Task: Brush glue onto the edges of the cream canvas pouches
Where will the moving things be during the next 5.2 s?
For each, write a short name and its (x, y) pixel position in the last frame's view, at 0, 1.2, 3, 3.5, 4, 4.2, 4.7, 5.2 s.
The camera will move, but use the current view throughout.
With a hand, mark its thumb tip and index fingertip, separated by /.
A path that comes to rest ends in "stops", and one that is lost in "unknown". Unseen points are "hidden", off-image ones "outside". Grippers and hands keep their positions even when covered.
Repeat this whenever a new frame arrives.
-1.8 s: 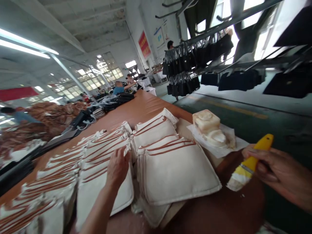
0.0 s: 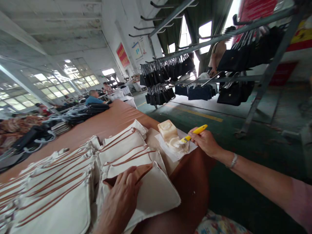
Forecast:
yellow glue brush: (193, 134) (196, 142) (227, 132) (195, 146) (191, 151) (182, 154) (184, 153) (187, 157)
cream canvas pouch: (145, 195) (151, 208) hidden hidden hidden (159, 203) (177, 223) outside
left hand: (139, 181)/(137, 180) (157, 179)/(159, 179) unknown
right hand: (191, 133)/(189, 135) (190, 143)/(189, 145) (235, 121)/(230, 130) (195, 139)/(199, 150) (193, 145)/(195, 151) (184, 145)/(186, 151) (179, 148)/(180, 153) (186, 148)/(187, 154)

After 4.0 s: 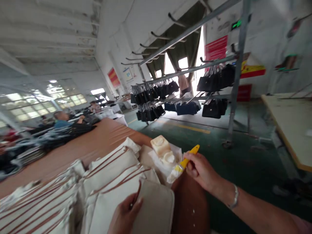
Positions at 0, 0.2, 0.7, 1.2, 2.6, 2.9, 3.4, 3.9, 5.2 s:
yellow glue brush: (184, 163) (175, 167) (177, 163) (180, 167) (183, 179) (183, 171) (197, 170) (211, 170) (186, 159)
cream canvas pouch: hidden (159, 233) outside outside outside outside stops
cream canvas pouch: (112, 201) (112, 201) (112, 201) (112, 201) (112, 201) (120, 188) (133, 199) outside (165, 198)
right hand: (184, 157)/(187, 163) (176, 157)/(179, 163) (172, 159)/(174, 165) (178, 158)/(180, 164) (181, 170)/(186, 180) (182, 161)/(185, 169) unknown

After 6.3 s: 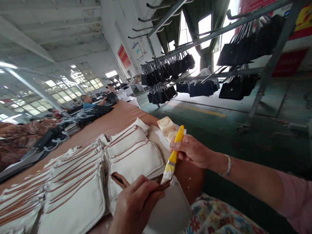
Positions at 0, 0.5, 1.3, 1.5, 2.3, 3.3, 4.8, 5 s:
yellow glue brush: (174, 154) (181, 152) (180, 146) (167, 146) (156, 143) (168, 161) (185, 141) (184, 138)
cream canvas pouch: (158, 208) (159, 211) (145, 193) (145, 192) (160, 191) (138, 199) (57, 233) (57, 233)
left hand: (161, 192)/(164, 189) (152, 185)/(156, 183) (129, 168)/(129, 176) (136, 164)/(136, 170) (150, 172)/(152, 175) (144, 197)/(151, 185) (144, 145)/(143, 147) (142, 151)/(142, 151)
right hand: (172, 144)/(175, 149) (178, 143)/(180, 148) (180, 140)/(185, 146) (167, 141)/(172, 146) (153, 134)/(160, 140) (164, 160)/(168, 165) (185, 134)/(186, 139) (184, 131)/(185, 136)

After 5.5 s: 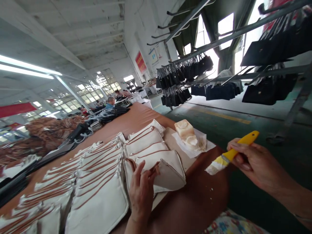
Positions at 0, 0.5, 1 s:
yellow glue brush: (232, 153) (234, 158) (242, 163)
cream canvas pouch: (160, 172) (161, 189) (165, 187)
left hand: (152, 174)/(151, 173) (150, 189)/(149, 190) (175, 187)/(180, 186)
right hand: (233, 144)/(232, 149) (234, 149)/(233, 154) (240, 153)/(240, 159)

